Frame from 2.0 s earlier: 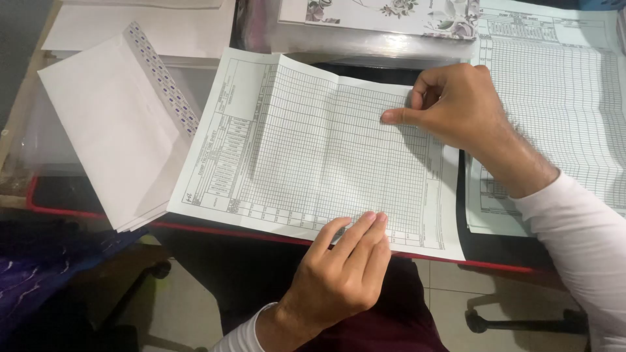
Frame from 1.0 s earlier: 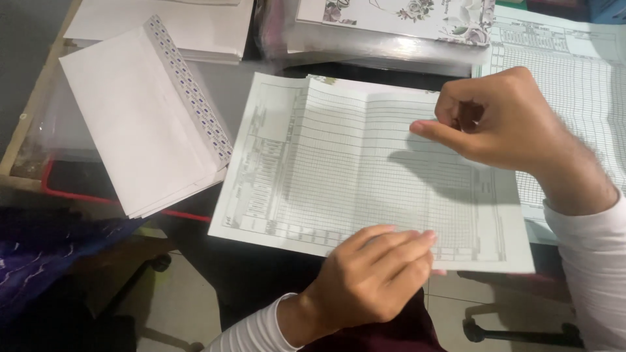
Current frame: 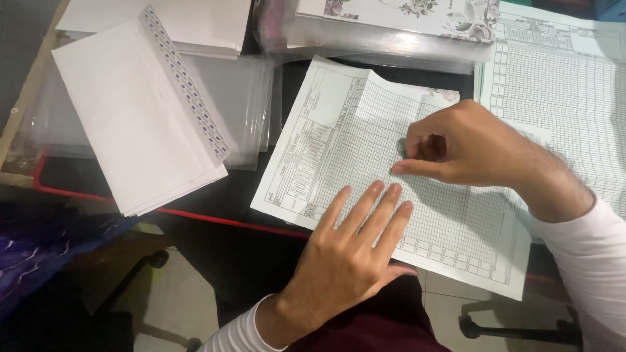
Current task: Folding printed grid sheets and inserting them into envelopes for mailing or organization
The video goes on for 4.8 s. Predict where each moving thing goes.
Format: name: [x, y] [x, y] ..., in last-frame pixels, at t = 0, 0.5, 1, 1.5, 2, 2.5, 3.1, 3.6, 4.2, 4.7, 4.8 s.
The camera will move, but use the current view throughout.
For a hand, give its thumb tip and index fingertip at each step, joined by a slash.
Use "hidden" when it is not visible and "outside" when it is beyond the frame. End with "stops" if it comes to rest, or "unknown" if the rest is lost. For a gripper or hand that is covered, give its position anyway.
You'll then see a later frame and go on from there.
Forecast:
pale green printed grid sheet: [401, 176] [400, 177] [402, 177] [399, 179] [400, 181] [396, 178] [397, 180] [394, 179] [438, 191] [604, 245] outside
left hand: [417, 277]/[408, 204] [380, 234]/[395, 215] [352, 243]/[338, 215] [346, 246]/[337, 227] [343, 250]/[333, 232] [341, 249]/[329, 232] [341, 249]/[329, 231] [328, 235]/[329, 236] [384, 268]/[382, 268] [483, 235]/[479, 247] [497, 216]/[488, 234]
right hand: [396, 176]/[421, 172] [401, 170]/[436, 154] [404, 128]/[407, 110] [354, 229]/[322, 180] [357, 180]/[346, 99] [347, 243]/[314, 168] [395, 199]/[381, 136] [476, 216]/[452, 169] [551, 240]/[569, 216] unknown

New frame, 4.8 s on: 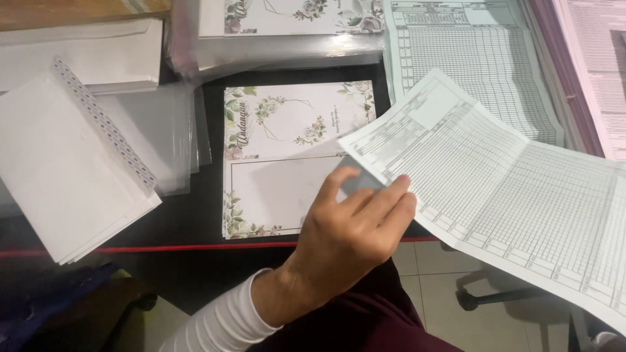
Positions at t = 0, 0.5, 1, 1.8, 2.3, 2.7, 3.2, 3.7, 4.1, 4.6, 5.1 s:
pale green printed grid sheet: [504, 196] [515, 138] [479, 94] [473, 94] [477, 95] [477, 95] [474, 97] [473, 98] [471, 92] [477, 91] [478, 95]
left hand: [400, 187]/[398, 205] [411, 120]/[438, 78] [458, 128]/[452, 61] [458, 134]/[455, 73] [463, 130]/[457, 73] [484, 117]/[476, 61] [521, 83]/[477, 49] [501, 64]/[457, 51] [478, 81]/[465, 28] [484, 81]/[474, 28] [487, 82]/[464, 35]

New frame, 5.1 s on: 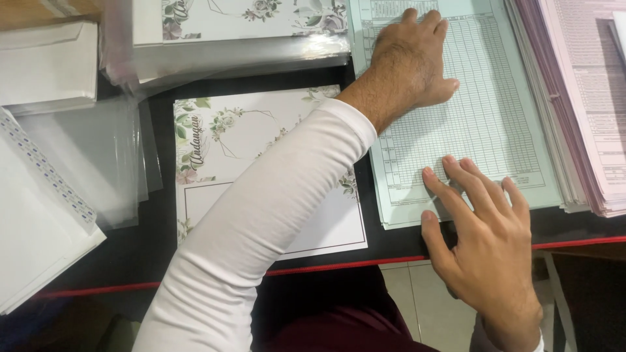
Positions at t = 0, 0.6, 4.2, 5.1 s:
pale green printed grid sheet: [450, 106] [459, 100] [206, 180] [206, 180]
plain white envelope: hidden hidden [358, 197] [217, 263]
left hand: [461, 86]/[436, 33] [461, 87]/[443, 23] [126, 333]/[87, 242] [95, 318]/[59, 261]
right hand: [427, 212]/[424, 177] [407, 173]/[407, 134] [405, 238]/[389, 190] [313, 211]/[304, 175]

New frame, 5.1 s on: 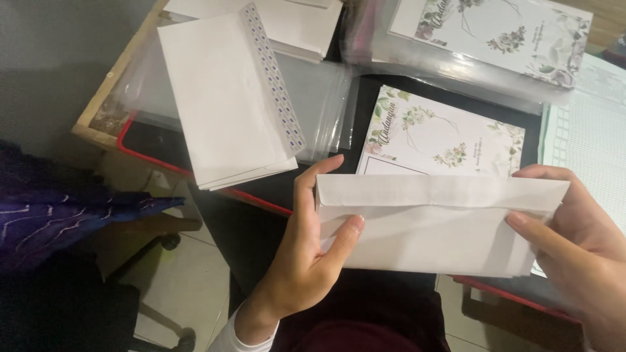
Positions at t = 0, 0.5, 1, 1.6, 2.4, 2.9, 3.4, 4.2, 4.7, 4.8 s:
white envelope with patterned flap strip: [229, 96] [229, 96] [229, 96] [229, 96] [232, 95] [233, 92] [236, 91] [211, 83] [168, 79] [166, 73]
stack of white envelopes: [269, 171] [269, 171] [269, 171] [269, 171] [269, 171] [269, 171] [269, 171] [267, 170] [249, 146] [253, 141]
plain white envelope: [435, 223] [393, 243] [381, 225] [430, 185] [455, 160] [455, 161] [458, 162] [452, 165] stops
left hand: [355, 220]/[339, 165] [321, 224]/[317, 152] [322, 209]/[311, 142] [218, 165]/[155, 129] [214, 151]/[164, 124] [226, 140]/[173, 126] [235, 139]/[175, 122] [214, 136]/[171, 101] [194, 129]/[145, 109] [198, 124]/[146, 106]
right hand: [516, 218]/[514, 185] [462, 238]/[415, 207] [413, 308]/[419, 163] [469, 266]/[464, 146] [478, 234]/[491, 127] [479, 236]/[494, 131] [482, 237]/[498, 133] [479, 236]/[491, 135] [478, 230]/[487, 134] [478, 231]/[487, 132]

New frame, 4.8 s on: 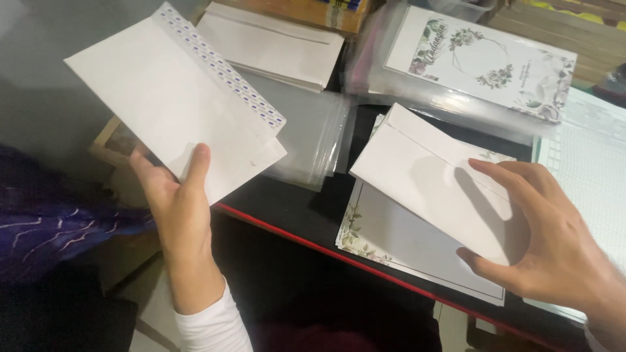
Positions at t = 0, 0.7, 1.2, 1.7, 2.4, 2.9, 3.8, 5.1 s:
white envelope with patterned flap strip: [176, 100] [187, 99] [209, 114] [156, 102] outside [143, 118] [244, 117] [249, 143]
stack of white envelopes: [254, 161] [265, 162] [266, 167] [225, 185] stops
plain white envelope: [442, 188] [447, 190] [453, 185] [453, 179] [213, 125] [241, 148] [290, 189] [290, 189]
left hand: [202, 148]/[156, 130] [209, 145]/[162, 127] [209, 150]/[159, 131] [129, 159]/[117, 155] [10, 224]/outside [173, 204]/[125, 187] [191, 141]/[173, 113] [198, 82]/[183, 59]
right hand: [466, 258]/[473, 163] [470, 260]/[480, 165] [468, 260]/[478, 163] [465, 254]/[478, 156] [234, 187]/[231, 103] [261, 167]/[250, 110] [311, 186]/[303, 104] [279, 82]/[271, 49]

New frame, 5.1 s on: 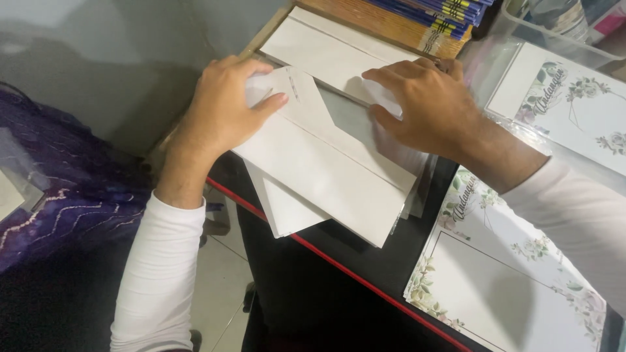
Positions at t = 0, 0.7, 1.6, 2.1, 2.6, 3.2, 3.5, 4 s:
white envelope with patterned flap strip: [323, 166] [313, 168] [317, 166] [304, 146] [593, 271] [613, 318] [605, 300] [599, 298]
left hand: [284, 98]/[271, 70] [262, 155]/[226, 130] [294, 176]/[241, 149] [236, 164]/[205, 137] [506, 328]/[452, 239] [559, 333]/[574, 285] [509, 298]/[556, 285] [573, 332]/[543, 322]
right hand: [371, 110]/[366, 73] [421, 181]/[410, 136] outside outside outside/[579, 322] [615, 305]/[573, 287] outside/[577, 289] [606, 326]/[576, 299]

